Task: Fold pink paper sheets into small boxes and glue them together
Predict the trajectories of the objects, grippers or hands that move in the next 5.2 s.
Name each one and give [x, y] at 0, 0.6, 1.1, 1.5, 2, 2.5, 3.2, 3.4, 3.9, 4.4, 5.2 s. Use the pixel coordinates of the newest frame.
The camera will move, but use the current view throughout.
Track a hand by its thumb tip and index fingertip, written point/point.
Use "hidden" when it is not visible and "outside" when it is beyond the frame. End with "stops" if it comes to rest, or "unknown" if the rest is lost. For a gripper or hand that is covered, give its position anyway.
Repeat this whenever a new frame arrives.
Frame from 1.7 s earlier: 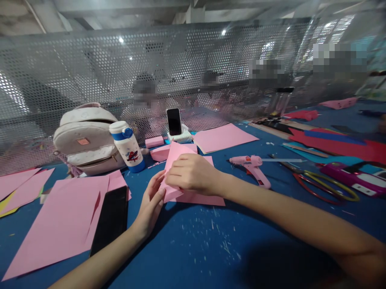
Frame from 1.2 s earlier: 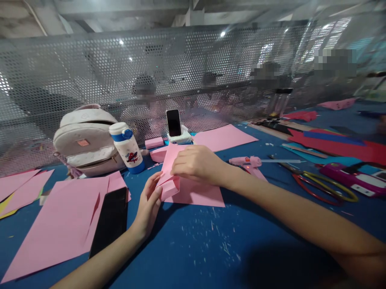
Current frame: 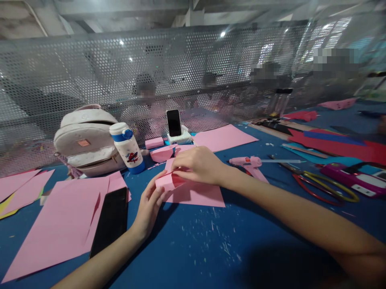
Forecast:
creased pink paper box piece: [169, 176] [168, 191] [175, 226] [187, 240] [184, 225] [167, 216] [181, 197] [185, 189] [187, 176] [194, 172] [197, 173]
left hand: [162, 183]/[166, 172] [156, 174]/[160, 168] [178, 196]/[181, 193] unknown
right hand: [175, 170]/[174, 172] [183, 179]/[186, 185] [198, 206]/[175, 190] [201, 206]/[185, 194] [204, 203]/[191, 186] [196, 204]/[189, 205] [201, 182]/[204, 183] [201, 185]/[205, 187] [200, 189]/[202, 190] [198, 184]/[198, 185] [198, 187]/[196, 193]

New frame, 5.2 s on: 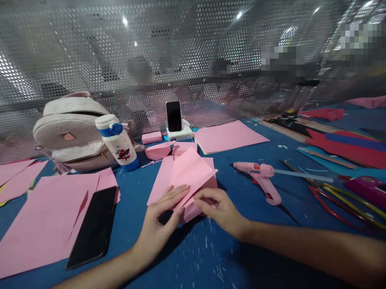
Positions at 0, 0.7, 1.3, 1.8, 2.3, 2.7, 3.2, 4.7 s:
creased pink paper box piece: [193, 181] [196, 181] [196, 182] [195, 182] [194, 181] [196, 181] [196, 183] [194, 206]
left hand: [185, 206]/[191, 191] [181, 206]/[189, 190] [181, 204]/[188, 203] [186, 208]/[191, 203] [186, 208]/[192, 203] [186, 207]/[192, 206] [183, 202]/[187, 202] [187, 210]/[191, 209]
right hand: [192, 199]/[190, 205] [194, 200]/[193, 201] [194, 196]/[198, 201] [195, 196]/[200, 202] [193, 197]/[198, 203] [192, 199]/[194, 199] [190, 205]/[187, 191] [191, 200]/[194, 202]

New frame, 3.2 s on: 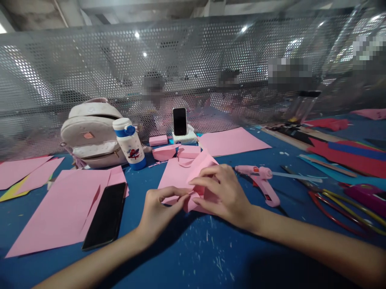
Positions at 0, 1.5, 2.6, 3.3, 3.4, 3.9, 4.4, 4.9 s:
creased pink paper box piece: [199, 178] [197, 198] [200, 197] [179, 214] [179, 213] [178, 209] [179, 206] [179, 204]
left hand: [187, 195]/[191, 195] [190, 201]/[194, 200] [182, 182]/[188, 175] [203, 257]/[215, 241] [199, 250]/[211, 233] [192, 241]/[204, 223] [188, 237]/[201, 227] [188, 233]/[200, 226]
right hand: [194, 196]/[191, 184] [195, 193]/[197, 196] [198, 177]/[203, 181] [198, 199]/[202, 200] [200, 201]/[204, 201] [202, 201]/[205, 204] [199, 194]/[190, 183] [196, 196]/[189, 191]

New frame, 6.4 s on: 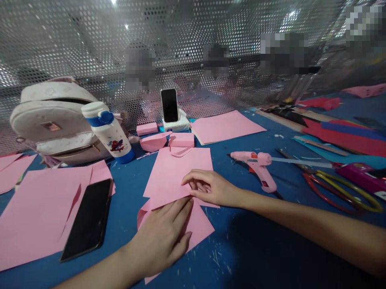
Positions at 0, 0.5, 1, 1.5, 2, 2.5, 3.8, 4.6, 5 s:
creased pink paper box piece: [172, 201] [172, 201] [172, 201] [172, 201] [172, 202] [172, 203] [171, 203] [170, 210] [169, 209]
left hand: [186, 232]/[195, 202] [187, 232]/[196, 201] [187, 232]/[195, 201] [187, 231]/[195, 200] [186, 232]/[194, 201] [186, 232]/[194, 201] [182, 237]/[191, 211] [176, 255]/[192, 224] [181, 256]/[193, 231]
right hand: [190, 193]/[183, 186] [190, 192]/[183, 186] [191, 192]/[184, 186] [193, 188]/[187, 183] [203, 207]/[197, 204] [210, 211]/[194, 197] [198, 203]/[195, 203] [195, 214]/[183, 206] [199, 215]/[179, 205]

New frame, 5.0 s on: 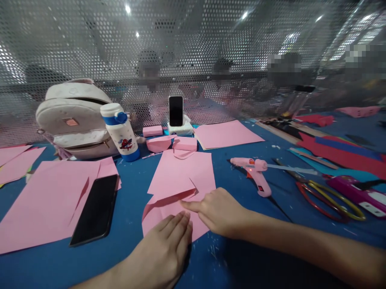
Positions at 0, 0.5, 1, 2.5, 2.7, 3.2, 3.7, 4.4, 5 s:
creased pink paper box piece: [173, 206] [172, 206] [173, 206] [174, 205] [174, 205] [173, 204] [173, 204] [172, 206] [171, 216]
left hand: [183, 247]/[195, 226] [182, 245]/[195, 225] [181, 246]/[195, 225] [183, 237]/[194, 219] [183, 237]/[194, 219] [183, 238]/[194, 222] [182, 240]/[194, 223] [184, 241]/[196, 226] outside
right hand: [200, 212]/[182, 203] [199, 200]/[196, 199] [196, 214]/[185, 202] [200, 200]/[198, 202] [199, 200]/[197, 202] [205, 217]/[193, 202] [203, 217]/[191, 203] [199, 207]/[190, 208] [183, 195]/[175, 180]

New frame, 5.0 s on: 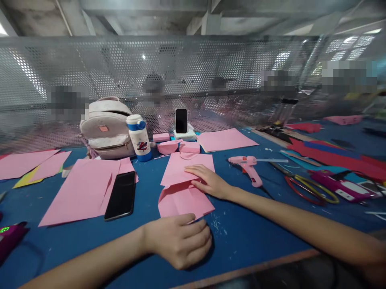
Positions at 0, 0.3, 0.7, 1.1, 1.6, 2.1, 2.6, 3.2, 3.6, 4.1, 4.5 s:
creased pink paper box piece: [183, 198] [183, 201] [175, 172] [169, 167] [172, 171] [176, 177] [175, 181] [175, 184] [179, 189] [181, 192] [180, 195]
left hand: [203, 250]/[211, 241] [213, 280]/[219, 265] [216, 268]/[212, 261] [193, 200]/[185, 181] [169, 177]/[164, 173] [168, 172]/[170, 174] [169, 173]/[171, 176] [170, 176]/[173, 177] [172, 178]/[177, 180] [178, 181]/[185, 187] [182, 184]/[184, 188]
right hand: [192, 182]/[184, 172] [196, 179]/[187, 172] [195, 163]/[188, 162] [191, 172]/[183, 163] [197, 170]/[187, 166] [197, 168]/[195, 172] [191, 185]/[192, 184] [190, 186]/[192, 187] [191, 184]/[193, 186] [188, 185]/[184, 187] [187, 195]/[192, 196]

